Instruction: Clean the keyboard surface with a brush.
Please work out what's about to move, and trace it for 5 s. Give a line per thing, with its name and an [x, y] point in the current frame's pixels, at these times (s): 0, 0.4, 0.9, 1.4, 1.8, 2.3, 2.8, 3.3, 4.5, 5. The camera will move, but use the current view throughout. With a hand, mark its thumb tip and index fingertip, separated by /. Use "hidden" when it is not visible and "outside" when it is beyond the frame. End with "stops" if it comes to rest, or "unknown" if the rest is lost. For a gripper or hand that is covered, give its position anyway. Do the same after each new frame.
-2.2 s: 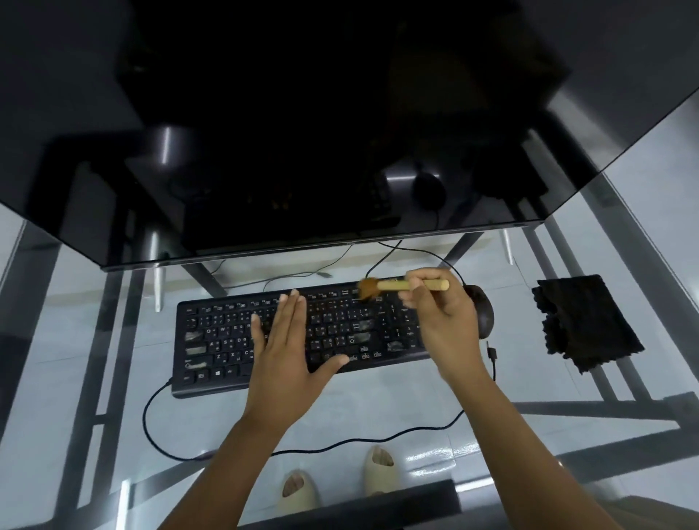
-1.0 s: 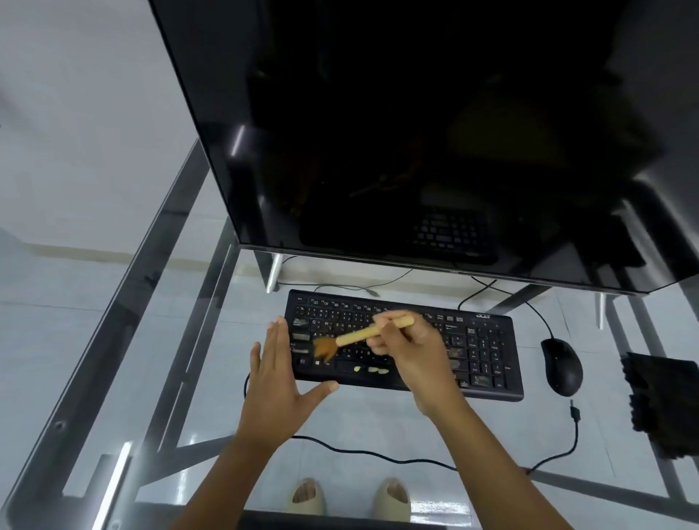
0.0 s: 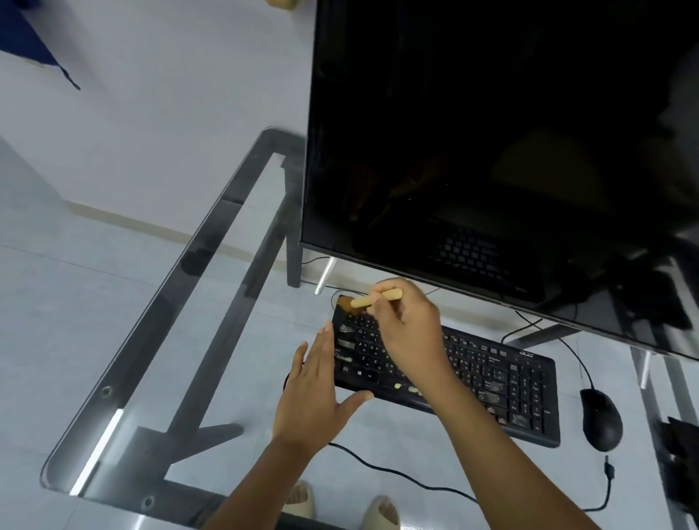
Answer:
small yellow-handled brush: [369, 299] [366, 303] [367, 313] [395, 368] [384, 393] [398, 389] [479, 366] [487, 366] [583, 404] [570, 430]
left hand: [374, 385]/[329, 324] [373, 384]/[330, 324] [374, 386]/[330, 322] [378, 391]/[331, 322] [377, 391]/[335, 323] [377, 394]/[334, 325] [433, 401]/[400, 322] [439, 405]/[405, 325] [518, 431]/[489, 344] [524, 431]/[489, 349]
right hand: [378, 296]/[369, 295] [368, 295]/[360, 298] [378, 303]/[373, 305] [393, 373]/[385, 370] [385, 387]/[378, 387] [401, 375]/[394, 378] [493, 362]/[486, 360] [508, 355]/[500, 355] [606, 400]/[597, 398] [586, 448]/[591, 443]

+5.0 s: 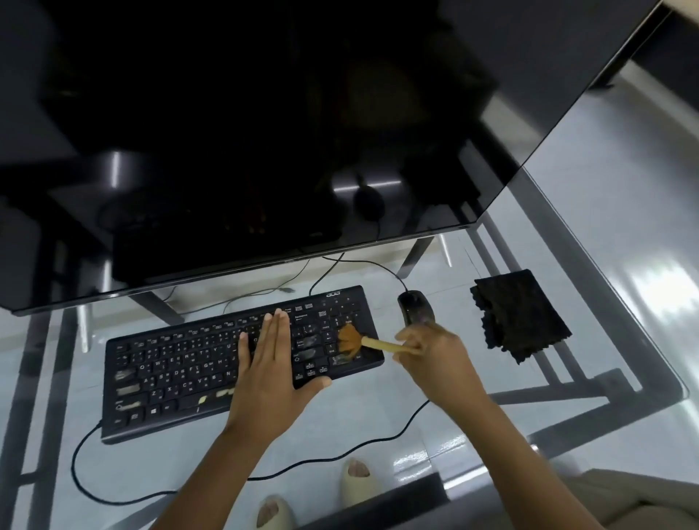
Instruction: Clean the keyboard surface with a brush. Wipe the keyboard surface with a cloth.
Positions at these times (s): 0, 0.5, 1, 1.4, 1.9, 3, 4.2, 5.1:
small yellow-handled brush: [381, 345] [470, 309] [474, 329] stops
black cloth: [519, 315] [519, 315] [516, 310] [515, 309] [402, 290] [279, 366] [234, 363] [199, 357]
left hand: [332, 373]/[283, 312] [443, 298]/[438, 263] [494, 289]/[483, 264] [485, 297]/[476, 270] [351, 313]/[334, 283] [145, 429]/[111, 329] [140, 432]/[100, 330] [136, 433]/[95, 331]
right hand: [398, 353]/[400, 346] [485, 326]/[484, 324] [504, 319]/[510, 311] [507, 311]/[509, 298] [415, 278]/[409, 262] [241, 386]/[226, 356] [176, 367]/[187, 353] [169, 358]/[153, 338]

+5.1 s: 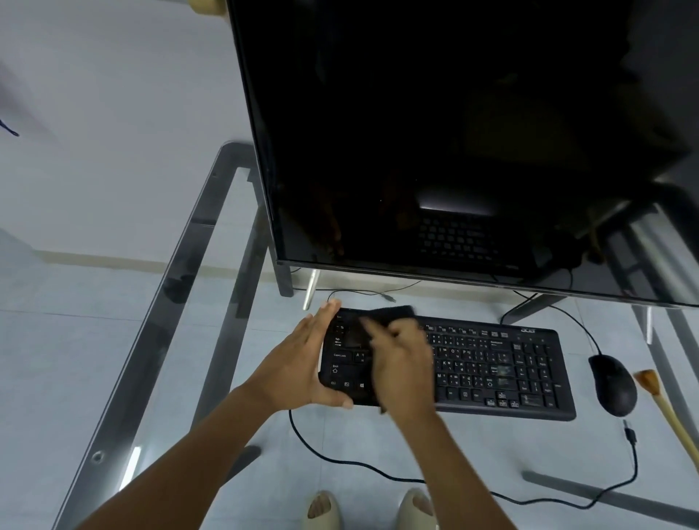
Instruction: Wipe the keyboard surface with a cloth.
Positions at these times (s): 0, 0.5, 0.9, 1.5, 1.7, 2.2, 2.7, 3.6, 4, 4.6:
black cloth: [384, 348] [424, 348] [357, 344] [414, 385] [398, 402] [421, 376] [435, 347] [384, 369] [382, 381] [440, 384]
left hand: [355, 402]/[338, 299] [356, 405]/[336, 298] [353, 402]/[333, 297] [357, 416]/[340, 304] [353, 420]/[338, 308] [351, 412]/[337, 308] stops
right hand: [377, 342]/[369, 319] [417, 332]/[413, 312] [334, 340]/[329, 322] [385, 394]/[373, 365] [369, 427]/[383, 415] [388, 367]/[398, 366] [424, 331]/[416, 319] [388, 363]/[368, 338] [379, 379]/[357, 357] [424, 386]/[422, 351]

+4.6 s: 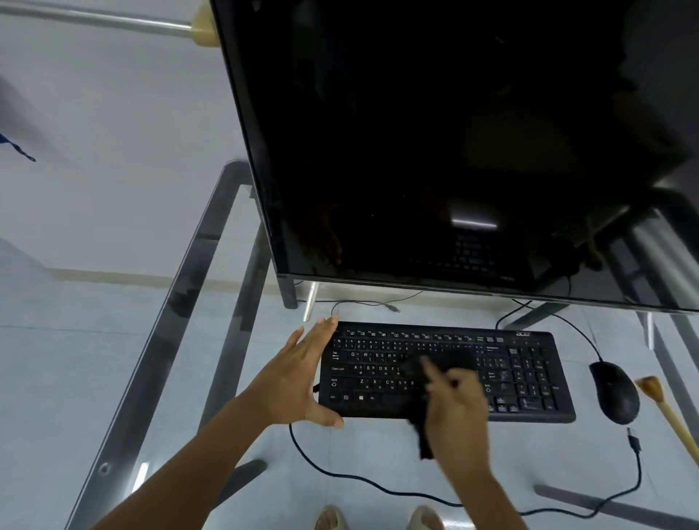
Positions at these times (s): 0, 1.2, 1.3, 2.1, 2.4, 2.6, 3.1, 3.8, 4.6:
black cloth: [439, 393] [520, 410] [506, 418] [509, 374] [543, 368] [481, 367] [476, 366] [548, 393] [527, 386]
left hand: [350, 423]/[336, 317] [438, 367]/[427, 331] stops
right hand: [423, 396]/[420, 361] [484, 410]/[495, 371] [470, 407]/[475, 386] [483, 363]/[486, 332] [540, 356]/[536, 331] [457, 363]/[456, 330] [462, 363]/[455, 332] [545, 385]/[548, 351] [522, 367]/[511, 340]

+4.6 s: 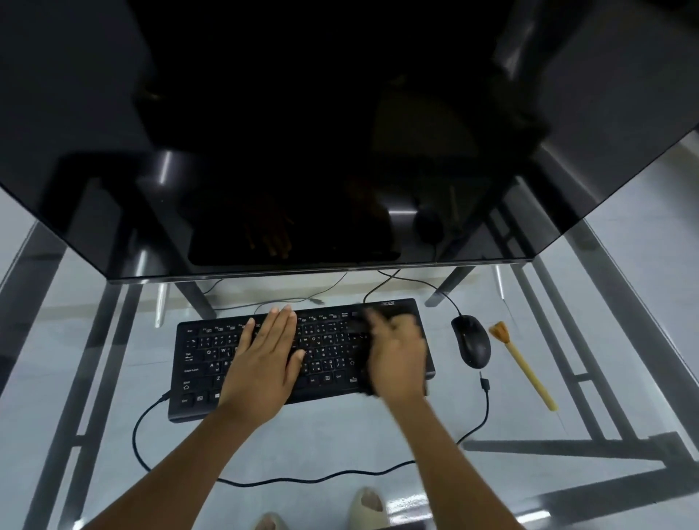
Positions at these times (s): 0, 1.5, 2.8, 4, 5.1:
black cloth: [384, 350] [419, 352] [376, 402] [317, 346] [315, 365]
left hand: [298, 349]/[289, 313] [295, 349]/[287, 317] [216, 379]/[197, 321] [204, 370]/[191, 321] [205, 367]/[192, 322]
right hand: [378, 333]/[368, 309] [417, 346]/[426, 324] [381, 392]/[372, 372] [314, 340]/[297, 322] [305, 364]/[291, 339]

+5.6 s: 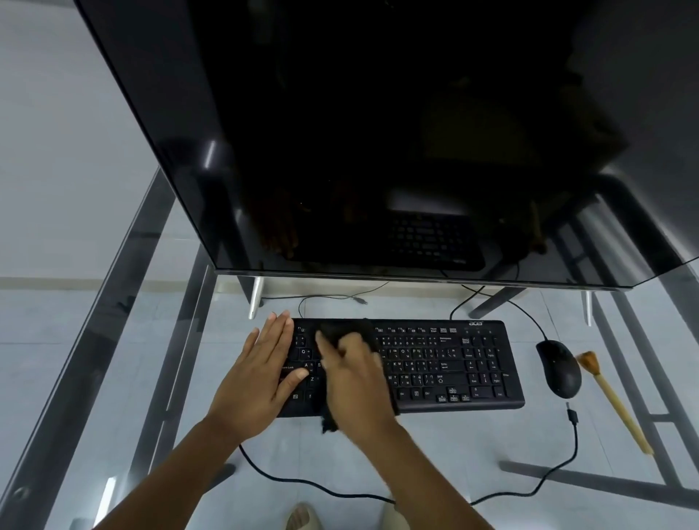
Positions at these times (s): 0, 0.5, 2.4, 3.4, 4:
black cloth: [351, 364] [413, 359] [302, 390] [391, 387] [441, 349]
left hand: [304, 366]/[291, 319] [303, 365]/[292, 319] [295, 425]/[286, 312] [369, 368]/[360, 326] [372, 378]/[364, 338]
right hand: [321, 355]/[319, 335] [398, 354]/[396, 326] [289, 386]/[285, 375] [377, 384]/[375, 363] [435, 343]/[429, 321]

